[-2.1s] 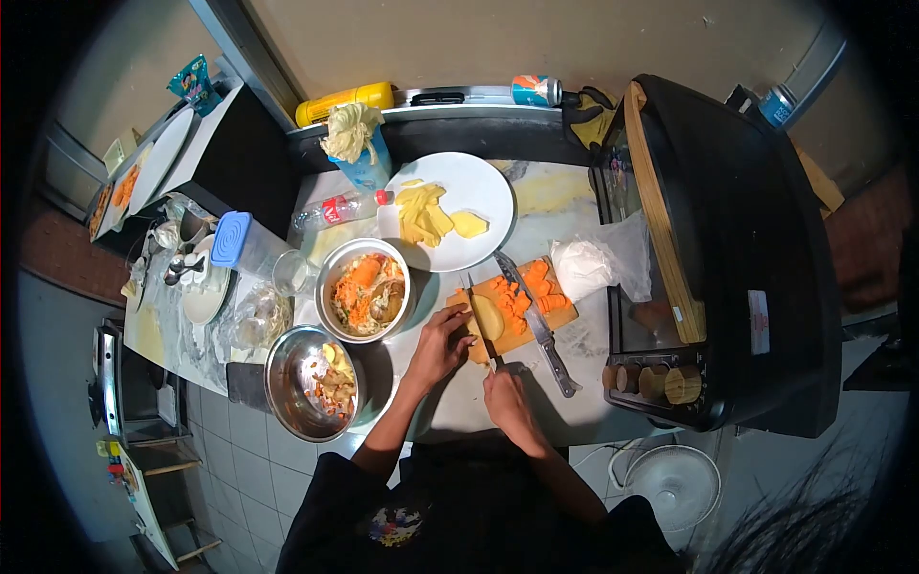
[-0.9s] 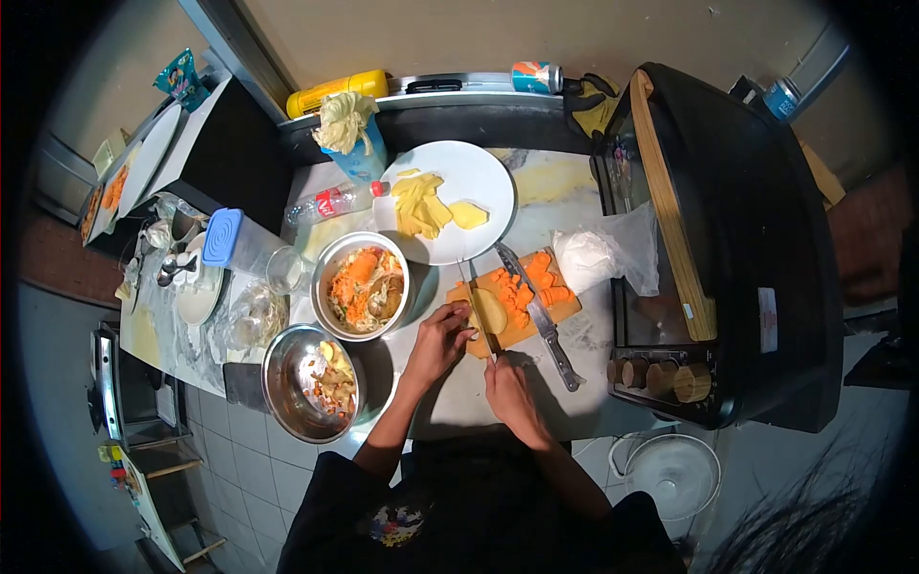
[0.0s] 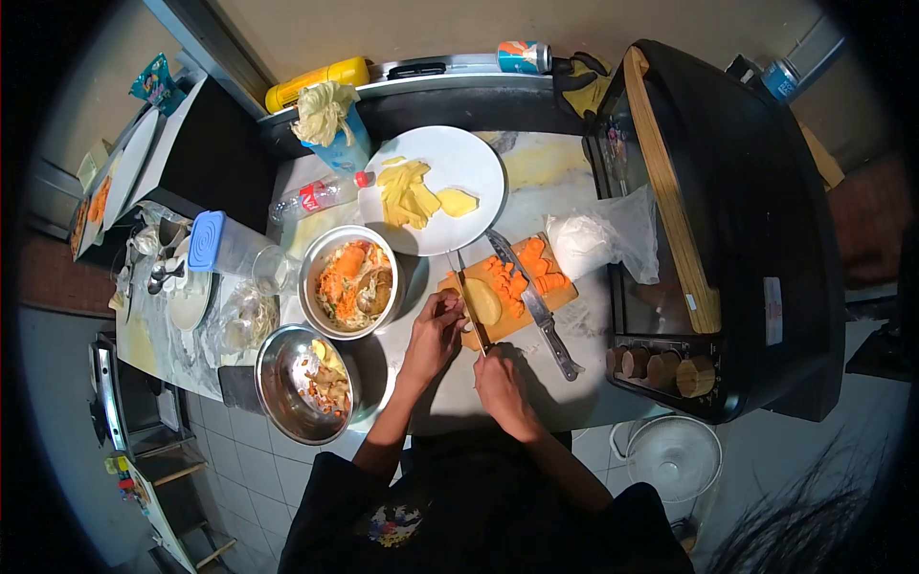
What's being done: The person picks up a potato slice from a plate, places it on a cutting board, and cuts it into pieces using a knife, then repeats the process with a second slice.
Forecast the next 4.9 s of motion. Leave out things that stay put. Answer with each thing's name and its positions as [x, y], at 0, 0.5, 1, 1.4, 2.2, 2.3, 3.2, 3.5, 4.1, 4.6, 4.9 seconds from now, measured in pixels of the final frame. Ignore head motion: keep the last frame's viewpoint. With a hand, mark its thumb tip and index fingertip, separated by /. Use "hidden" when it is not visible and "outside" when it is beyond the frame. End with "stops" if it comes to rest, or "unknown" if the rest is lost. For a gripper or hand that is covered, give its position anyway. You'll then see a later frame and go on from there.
right hand: [479, 357]/[488, 364] [479, 354]/[485, 361] [478, 355]/[484, 365] [479, 354]/[484, 367] [479, 360]/[488, 366] [481, 360]/[491, 365] [500, 339]/[494, 361] [496, 346]/[495, 369] [490, 349]/[490, 368] [483, 353]/[490, 370] [483, 353]/[492, 371]

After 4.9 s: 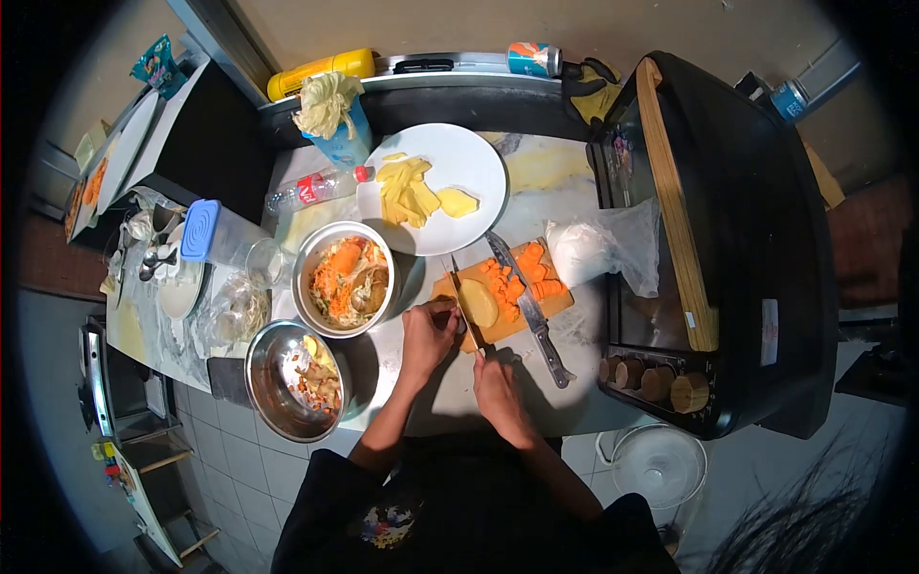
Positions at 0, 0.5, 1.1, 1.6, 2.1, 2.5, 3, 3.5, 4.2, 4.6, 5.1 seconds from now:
long kitchen knife: [475, 330] [474, 332] [487, 329] [505, 332] [513, 336] [513, 334] [521, 337] [522, 334] [516, 339] [510, 343] [509, 347]
left hand: [452, 314]/[451, 307] [457, 314]/[454, 304] [458, 315]/[452, 302] [460, 313]/[452, 300] [461, 311]/[454, 300] [459, 312]/[454, 301] [454, 310]/[449, 299] [460, 310]/[454, 300] [465, 312]/[454, 295] [467, 313]/[455, 295] [477, 315]/[457, 295]
right hand: [477, 357]/[485, 375] [476, 351]/[482, 371] [495, 357]/[494, 378] [508, 355]/[508, 375] [517, 357]/[517, 376] [518, 357]/[519, 374] [524, 355]/[529, 357] [525, 356]/[527, 358] [527, 357]/[525, 361] [522, 356]/[522, 368] [517, 358]/[520, 374]

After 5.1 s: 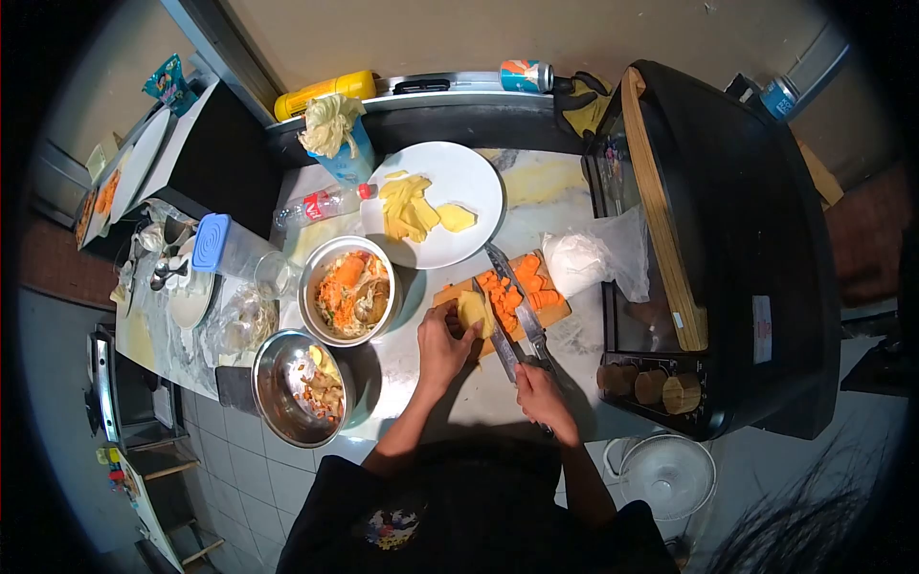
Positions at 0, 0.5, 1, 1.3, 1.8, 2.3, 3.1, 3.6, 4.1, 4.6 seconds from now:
long kitchen knife: [507, 356] [510, 360] [505, 351] [496, 323] [482, 233] [494, 206] [519, 291] [505, 358] [502, 346] [504, 349]
large oval potato slice: [474, 313] [474, 308] [465, 296] [446, 256] [416, 189] hidden hidden hidden hidden hidden
small potato slice: [457, 218] [457, 218] [457, 218] [457, 218] [457, 218] [457, 217] [449, 230] [473, 314] [477, 319] [480, 326]
left hand: [475, 325]/[456, 305] [487, 322]/[458, 300] [480, 311]/[450, 290] [462, 271]/[430, 252] [419, 189]/[402, 181] [447, 227]/[455, 208] [453, 224]/[449, 224] [474, 323]/[463, 302] [478, 334]/[481, 308] [479, 332]/[478, 306]
right hand: [516, 366]/[518, 383] [522, 370]/[525, 388] [517, 361]/[522, 380] [503, 323]/[508, 343] [481, 235]/[487, 242] [492, 211]/[498, 219] [528, 320]/[532, 326] [511, 386]/[518, 386] [499, 382]/[509, 377] [499, 387]/[509, 374]

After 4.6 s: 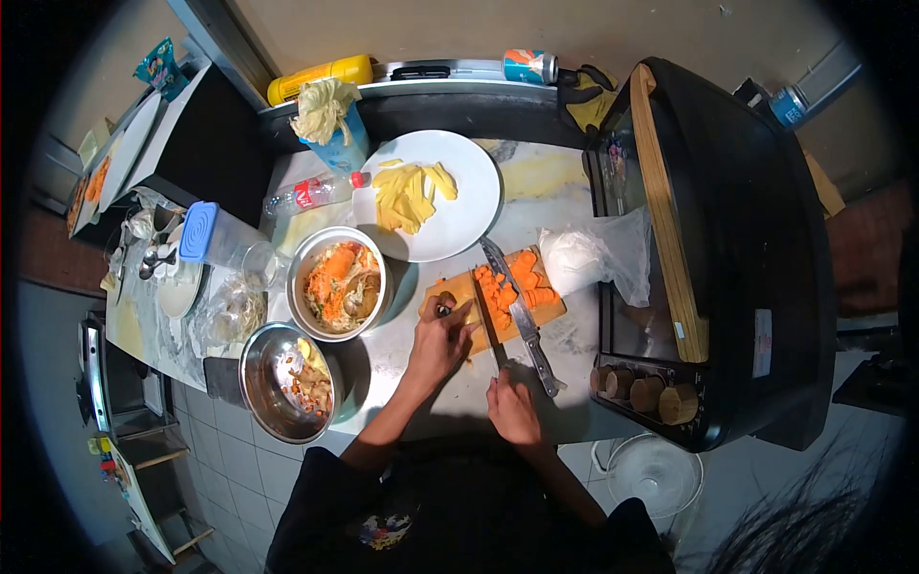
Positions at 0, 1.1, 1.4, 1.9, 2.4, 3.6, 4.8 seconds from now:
long kitchen knife: [497, 347] [495, 344] [493, 343] [491, 341] [487, 340] [485, 332] [511, 387]
right hand: [491, 386]/[500, 372] [491, 378]/[498, 375] [488, 377]/[494, 376] [487, 373]/[496, 374] [488, 369]/[499, 372] [490, 366]/[493, 370] [507, 431]/[509, 432]

